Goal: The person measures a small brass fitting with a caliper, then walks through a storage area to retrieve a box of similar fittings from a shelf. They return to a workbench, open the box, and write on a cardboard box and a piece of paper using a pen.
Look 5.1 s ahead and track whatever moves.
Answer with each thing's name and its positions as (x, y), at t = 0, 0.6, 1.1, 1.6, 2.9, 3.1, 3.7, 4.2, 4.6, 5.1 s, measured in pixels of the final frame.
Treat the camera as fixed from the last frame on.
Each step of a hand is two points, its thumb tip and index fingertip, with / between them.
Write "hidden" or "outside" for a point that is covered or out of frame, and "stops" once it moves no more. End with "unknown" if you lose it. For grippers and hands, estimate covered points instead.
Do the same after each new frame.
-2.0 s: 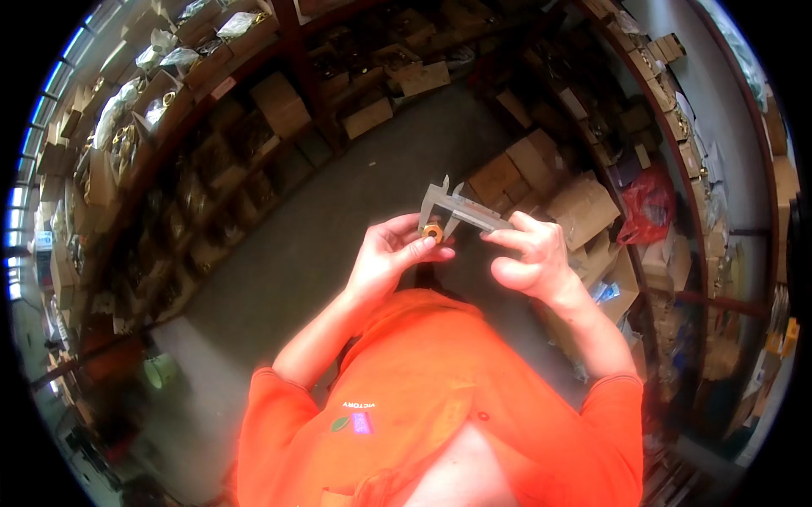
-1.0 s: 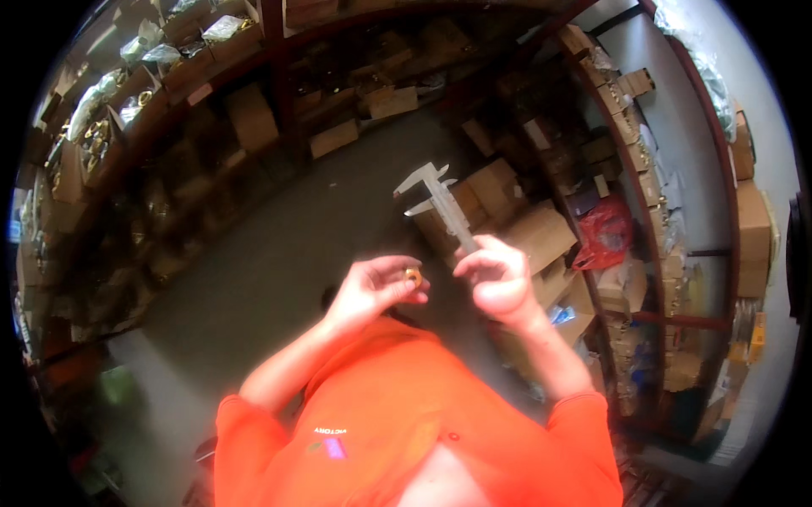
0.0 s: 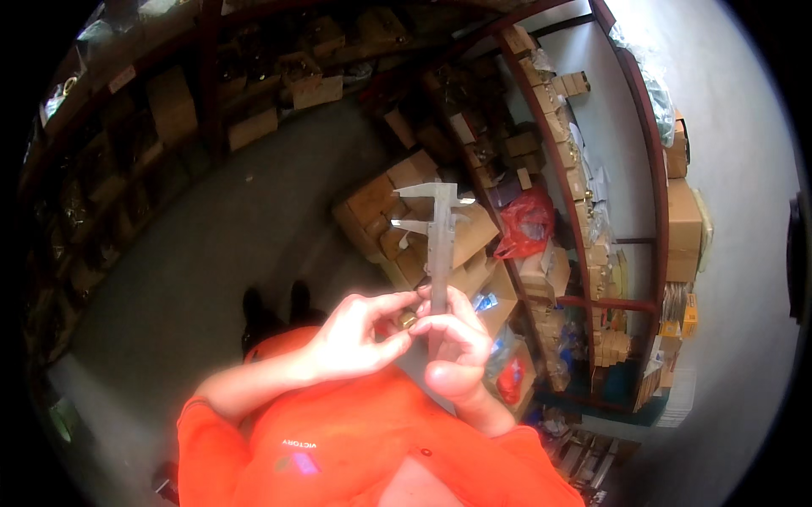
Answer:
metal vernier caliper: (440, 245) (437, 248) (438, 250) (421, 235) (411, 203) (406, 194) (412, 188) (408, 193) (412, 202) (437, 274)
small brass fitting: (407, 321) (405, 320) (407, 321) (382, 301) hidden hidden hidden hidden hidden hidden
left hand: (410, 335)/(424, 292) (409, 334)/(422, 296) (413, 334)/(423, 296) (387, 306)/(391, 289) (367, 39)/(359, 36) (372, 29)/(370, 18) (368, 44)/(357, 41) (360, 48)/(353, 48) (383, 69)/(376, 70) (475, 264)/(458, 275)
right hand: (430, 374)/(417, 331) (426, 371)/(415, 330) (428, 370)/(417, 334) (420, 331)/(407, 305) (408, 215)/(409, 211) (404, 206)/(405, 202) (414, 197)/(413, 197) (408, 201)/(408, 199) (406, 208)/(409, 206) (419, 286)/(427, 279)

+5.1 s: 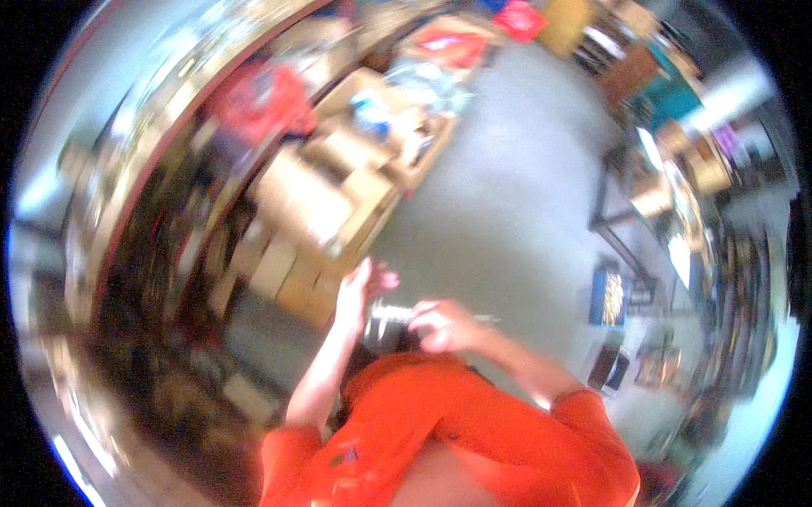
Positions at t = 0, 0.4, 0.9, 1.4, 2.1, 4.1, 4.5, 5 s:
metal vernier caliper: (401, 313) (477, 266) (533, 172) (553, 126) (583, 77) hidden hidden hidden
left hand: (368, 260)/(386, 267) (486, 217)/(489, 229) (537, 146)/(540, 155) (552, 112)/(554, 120) (577, 71)/(577, 78) (589, 28)/(590, 31) (588, 25)/(588, 27) (574, 19)/(573, 21)
right hand: (426, 342)/(412, 328) (488, 296)/(481, 285) (540, 196)/(535, 186) (563, 138)/(557, 133) (591, 82)/(587, 80) (602, 41)/(602, 43) (604, 39)/(603, 40) (604, 48)/(603, 50)

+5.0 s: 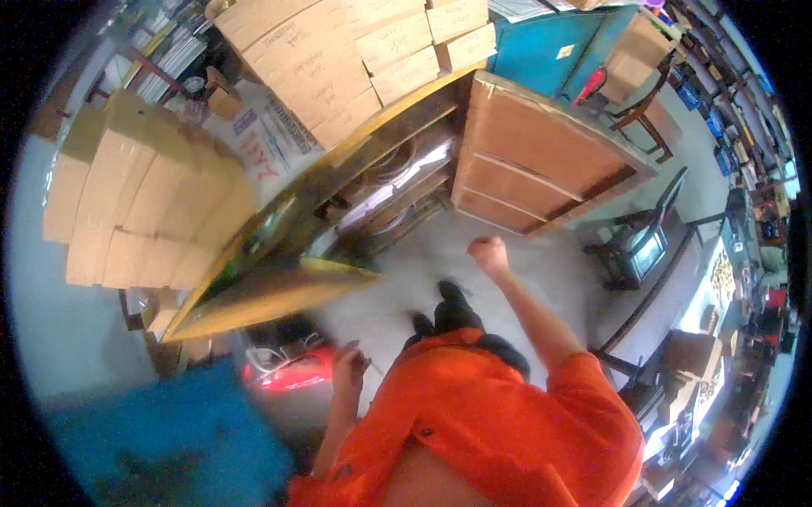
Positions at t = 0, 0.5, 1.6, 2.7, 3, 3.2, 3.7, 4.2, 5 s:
wooden cabinet door: (539, 158) (539, 158) (473, 192) (491, 226) (460, 271) (440, 344) hidden hidden hidden
left hand: (357, 351)/(357, 341) (364, 357)/(360, 346) (451, 423)/(446, 418) (488, 431)/(488, 431) (505, 458)/(500, 455) (534, 460)/(528, 457) outside outside outside
right hand: (473, 248)/(473, 247) (452, 167)/(448, 170) (427, 182)/(425, 172) (545, 226)/(531, 220) (407, 231)/(393, 221) (388, 356)/(372, 352) (449, 498)/(448, 492) outside outside

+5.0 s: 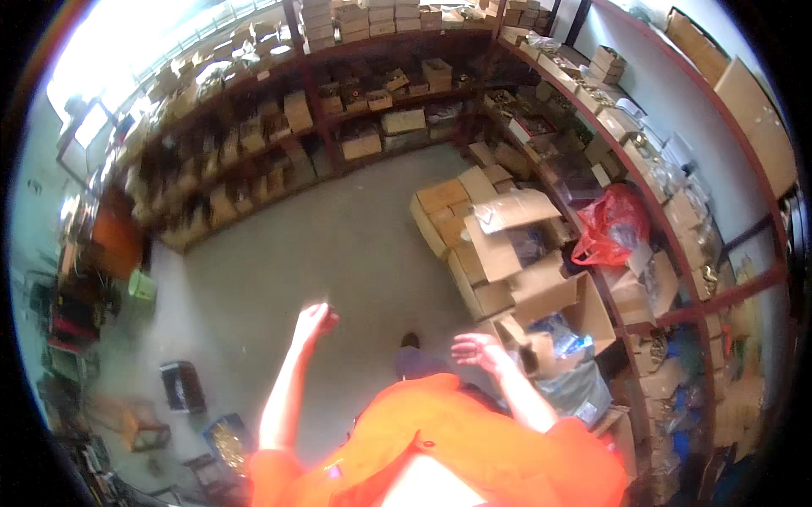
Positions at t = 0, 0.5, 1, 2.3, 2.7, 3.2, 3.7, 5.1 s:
small open cardboard box with a few brass fittings: (436, 75) (436, 75) (436, 75) (436, 84) (436, 87) (442, 104) (466, 172) (499, 169)
left hand: (327, 309)/(333, 312) (310, 165)/(316, 176) (403, 66)/(398, 72) (418, 76)/(415, 82) (419, 80)/(418, 86) (422, 99)/(422, 104) (458, 163)/(459, 169) (458, 136)/(460, 138)
right hand: (469, 338)/(457, 340) (409, 159)/(402, 164) (437, 122)/(431, 125) (449, 92)/(453, 94) (446, 94)/(450, 96) (457, 112)/(461, 115) (479, 184)/(477, 184) (462, 140)/(468, 136)

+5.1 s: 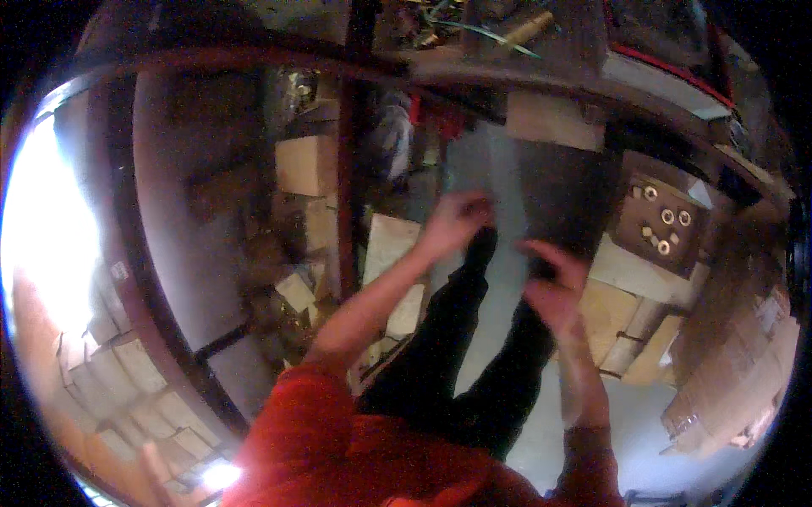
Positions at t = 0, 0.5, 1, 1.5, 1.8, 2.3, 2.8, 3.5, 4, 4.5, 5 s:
cardboard box lid with handwriting: (306, 165) (306, 165) (290, 170) (293, 168) (282, 175) (287, 173) (273, 174) (245, 200) (256, 238) (409, 254) (465, 279)
left hand: (485, 214)/(488, 200) (278, 174)/(279, 171) (264, 163)/(266, 161) (264, 161)/(279, 158) (260, 175)/(262, 166) (256, 171)/(262, 167) (249, 171)/(255, 166) (240, 179)/(245, 176) (238, 205)/(245, 200) (283, 187)/(288, 188) (314, 171)/(307, 163)
right hand: (531, 284)/(525, 243) (301, 228)/(291, 173) (289, 187)/(298, 157) (293, 178)/(293, 168) (289, 196)/(286, 192) (267, 219)/(268, 196) (265, 217)/(264, 194) (255, 259)/(243, 227) (308, 250)/(290, 219) (450, 305)/(436, 316) (487, 328)/(477, 334)

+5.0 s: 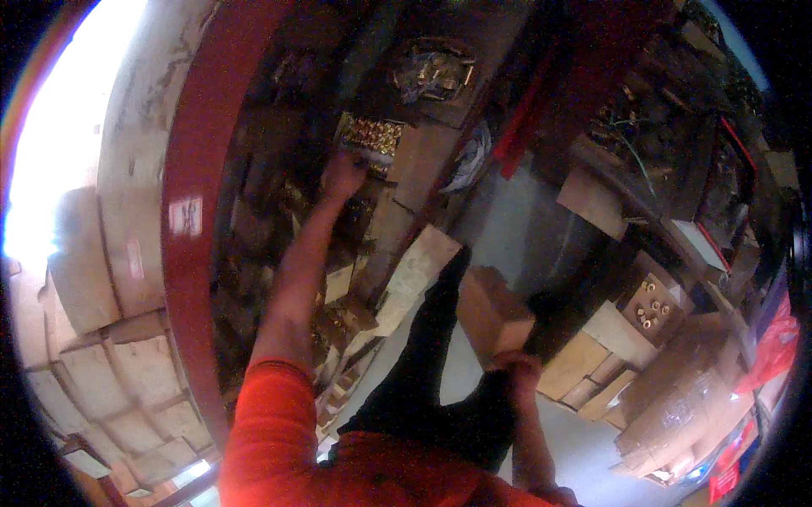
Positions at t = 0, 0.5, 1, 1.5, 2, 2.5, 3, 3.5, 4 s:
cardboard box lid with handwriting: (495, 316) (509, 310) (587, 407) hidden hidden hidden hidden hidden hidden
left hand: (365, 166)/(358, 154) (356, 164)/(346, 163) (493, 323)/(522, 310) (573, 410)/(635, 409) (614, 439)/(662, 433) (656, 460)/(691, 446) unknown
right hand: (511, 360)/(499, 364) (534, 352)/(517, 346) outside/(542, 506) unknown

